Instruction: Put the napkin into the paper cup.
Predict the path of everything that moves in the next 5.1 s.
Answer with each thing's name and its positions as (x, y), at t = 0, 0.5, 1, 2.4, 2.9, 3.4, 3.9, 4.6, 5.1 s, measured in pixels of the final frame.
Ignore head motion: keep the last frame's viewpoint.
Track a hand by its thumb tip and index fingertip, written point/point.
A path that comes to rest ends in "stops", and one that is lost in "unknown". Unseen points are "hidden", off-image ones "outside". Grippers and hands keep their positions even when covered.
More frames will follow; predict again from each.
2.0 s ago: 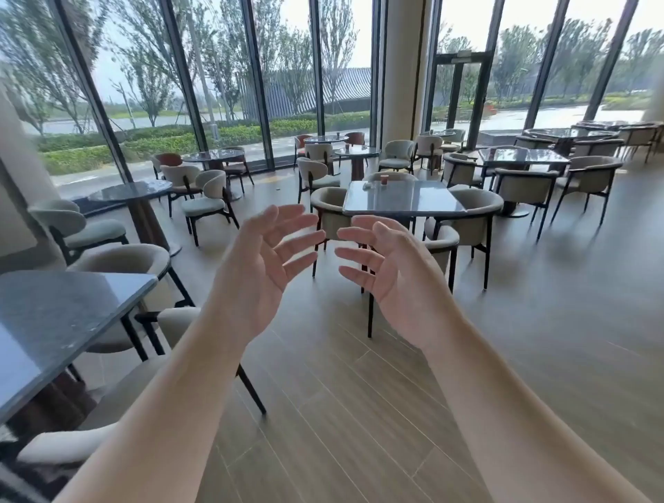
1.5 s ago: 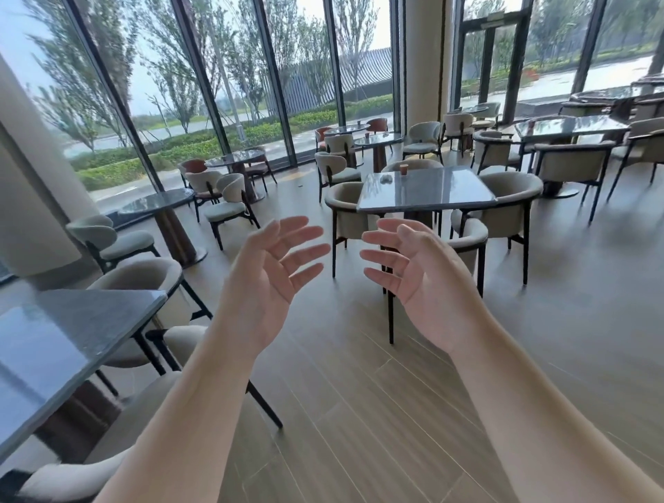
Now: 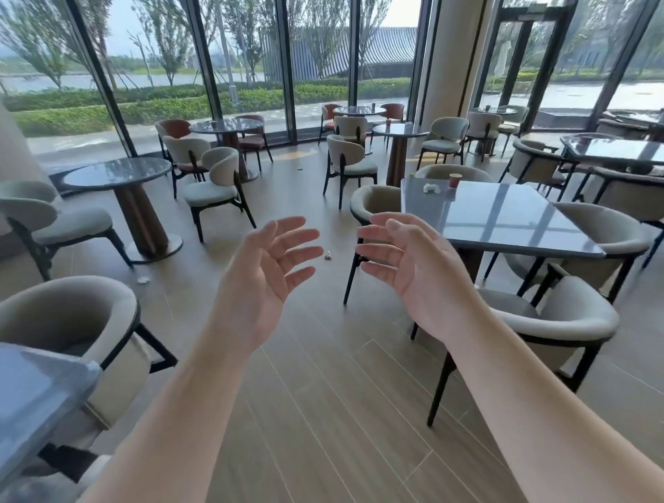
left hand: (273, 224)/(304, 223) (295, 132)/(317, 137) (265, 140)/(280, 142) (291, 108)/(298, 110) (309, 107)/(317, 110) (315, 101)/(321, 104) (339, 102)/(344, 104) (384, 100)/(387, 103) (404, 100)/(405, 103)
right hand: (384, 226)/(370, 221) (365, 151)/(357, 149) (310, 140)/(305, 141) (312, 109)/(311, 111) (327, 110)/(326, 111) (323, 100)/(323, 102) (345, 103)/(347, 105) (386, 102)/(387, 103) (402, 101)/(404, 102)

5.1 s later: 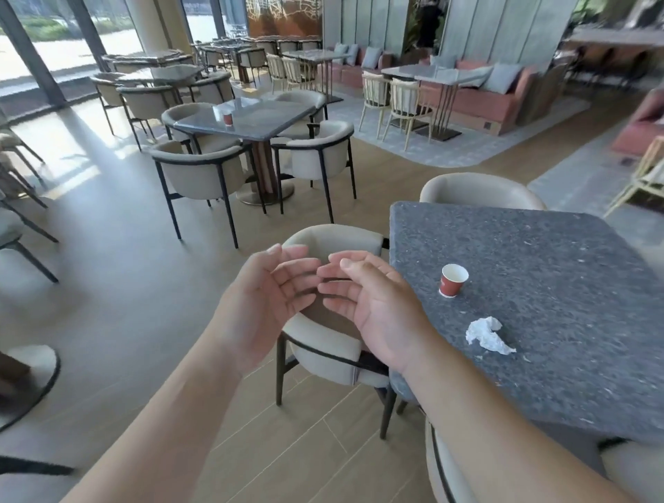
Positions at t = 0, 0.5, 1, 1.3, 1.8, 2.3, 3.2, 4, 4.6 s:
red paper cup: (452, 280) (452, 280) (452, 280) (452, 280) (452, 280) (452, 279) (461, 287) (479, 257) (468, 224)
crumpled white napkin: (488, 335) (488, 335) (488, 335) (488, 335) (488, 335) (482, 331) (479, 329) (475, 270) (472, 217)
left hand: (282, 250)/(308, 253) (274, 217)/(302, 224) (383, 213)/(396, 223) (441, 216)/(451, 228) (458, 242)/(462, 243) (454, 279)/(449, 259) (469, 288)/(466, 265) (482, 266)/(495, 222) (472, 219)/(474, 196)
right hand: (343, 265)/(330, 260) (340, 235)/(337, 231) (444, 243)/(438, 238) (499, 244)/(493, 239) (506, 271)/(503, 271) (482, 334)/(491, 321) (485, 321)/(485, 321) (484, 234)/(481, 242) (498, 199)/(498, 194)

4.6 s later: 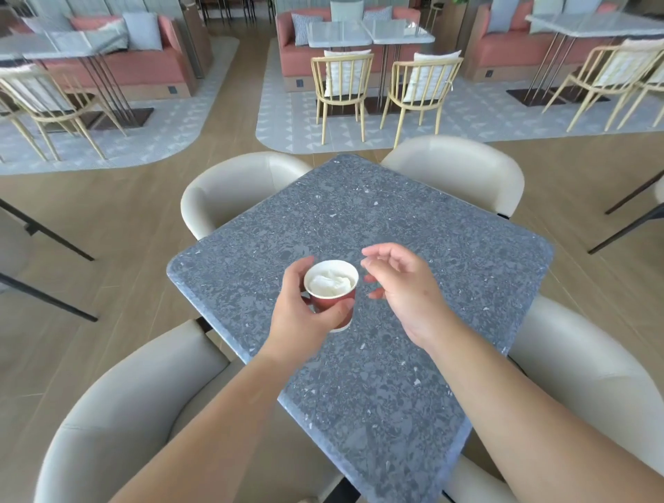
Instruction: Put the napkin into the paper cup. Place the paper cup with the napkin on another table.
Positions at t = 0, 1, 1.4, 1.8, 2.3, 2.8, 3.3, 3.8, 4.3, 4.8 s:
red paper cup: (332, 294) (157, 320) (61, 458) outside hidden hidden hidden hidden hidden hidden
crumpled white napkin: (330, 282) (133, 305) (19, 460) hidden hidden hidden hidden hidden hidden hidden
left hand: (353, 305)/(320, 262) (169, 327)/(115, 289) (90, 462)/outside unknown
right hand: (363, 258)/(358, 252) (234, 275)/(224, 270) (154, 350)/(137, 355) outside unknown

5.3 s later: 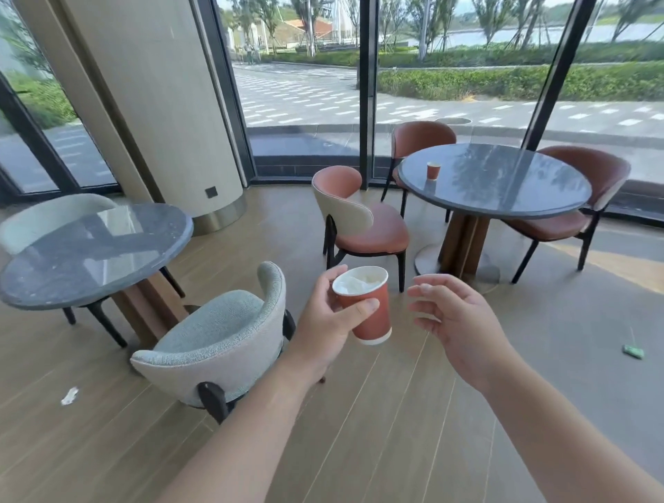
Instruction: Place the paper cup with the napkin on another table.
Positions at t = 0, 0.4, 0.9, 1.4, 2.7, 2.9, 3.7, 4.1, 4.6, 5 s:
red paper cup: (364, 303) (412, 228) (469, 172) (450, 153) (443, 136) (439, 142) (434, 165) (435, 166) (441, 142) (459, 117)
crumpled white napkin: (358, 284) (405, 214) (465, 161) (446, 147) (441, 137) (438, 142) (434, 165) (434, 166) (440, 141) (458, 116)
red paper cup: (433, 171) (433, 171) (433, 171) (433, 171) (433, 171) (433, 171) (432, 173) (431, 174) (441, 151) (460, 127)
left hand: (376, 310)/(354, 272) (420, 225)/(401, 208) (478, 162)/(455, 157) (459, 150)/(440, 142) (450, 140)/(439, 134) (446, 147)/(435, 138) (440, 168)/(429, 161) (438, 170)/(433, 162) (445, 143)/(438, 141) (461, 116)/(456, 117)
right hand: (420, 291)/(411, 285) (456, 214)/(448, 213) (510, 162)/(503, 162) (494, 137)/(490, 136) (466, 125)/(463, 128) (460, 138)/(459, 137) (449, 145)/(447, 146) (449, 148)/(447, 148) (457, 136)/(456, 136) (474, 124)/(473, 122)

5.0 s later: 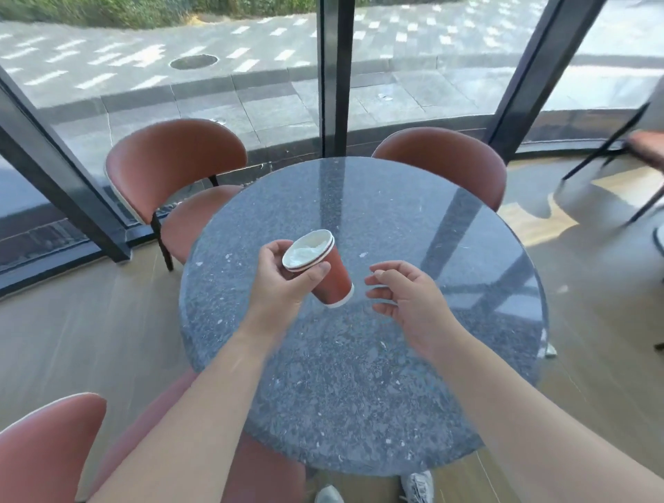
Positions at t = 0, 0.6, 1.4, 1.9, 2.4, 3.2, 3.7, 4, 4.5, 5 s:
red paper cup: (312, 258) (496, 234) outside outside outside hidden hidden hidden hidden hidden
crumpled white napkin: (306, 254) (494, 223) outside hidden outside hidden hidden hidden hidden hidden
red paper cup: (327, 278) (485, 266) outside outside outside outside hidden hidden hidden hidden
left hand: (326, 270)/(298, 248) (517, 254)/(477, 213) outside unknown
right hand: (374, 276)/(370, 271) (579, 283)/(579, 276) unknown

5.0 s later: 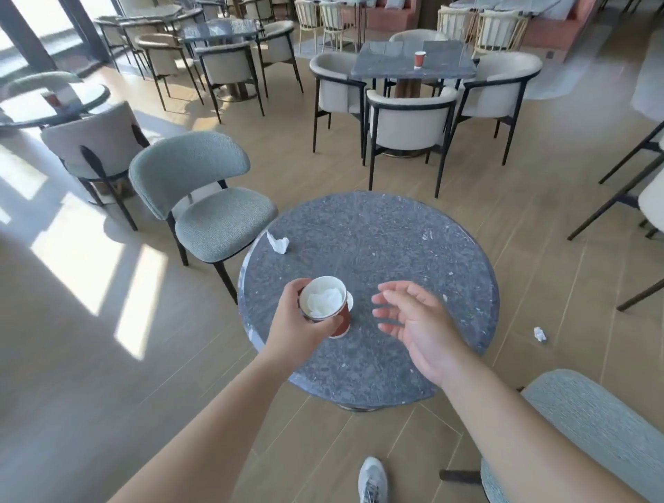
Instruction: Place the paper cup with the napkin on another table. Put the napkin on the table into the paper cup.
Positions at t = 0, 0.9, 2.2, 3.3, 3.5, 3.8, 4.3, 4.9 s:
red paper cup: (324, 300) (332, 302) (233, 208) (233, 169) (238, 166) (240, 170) (234, 161) (201, 148)
crumpled white napkin: (324, 301) (332, 303) (232, 207) (232, 169) (238, 167) (240, 170) (233, 162) hidden
red paper cup: (331, 319) hidden (237, 219) (231, 177) (236, 174) (238, 177) (231, 169) (198, 155)
red paper cup: (347, 313) hidden (242, 229) (231, 187) (236, 184) (237, 186) (229, 179) (200, 160)
twisted white napkin: (277, 243) (277, 243) (277, 243) (274, 240) (278, 248) (273, 254) (272, 198) (217, 153)
left hand: (342, 320)/(316, 285) (343, 319)/(325, 290) (249, 219)/(228, 202) (235, 178)/(235, 165) (240, 174)/(240, 163) (242, 176)/(243, 167) (235, 170)/(236, 157) (209, 161)/(210, 142)
right hand: (385, 293)/(378, 290) (370, 289)/(365, 287) (288, 214)/(283, 213) (272, 228)/(272, 227) (278, 241)/(277, 239) (277, 252)/(272, 248) (266, 189)/(264, 190) (208, 147)/(206, 151)

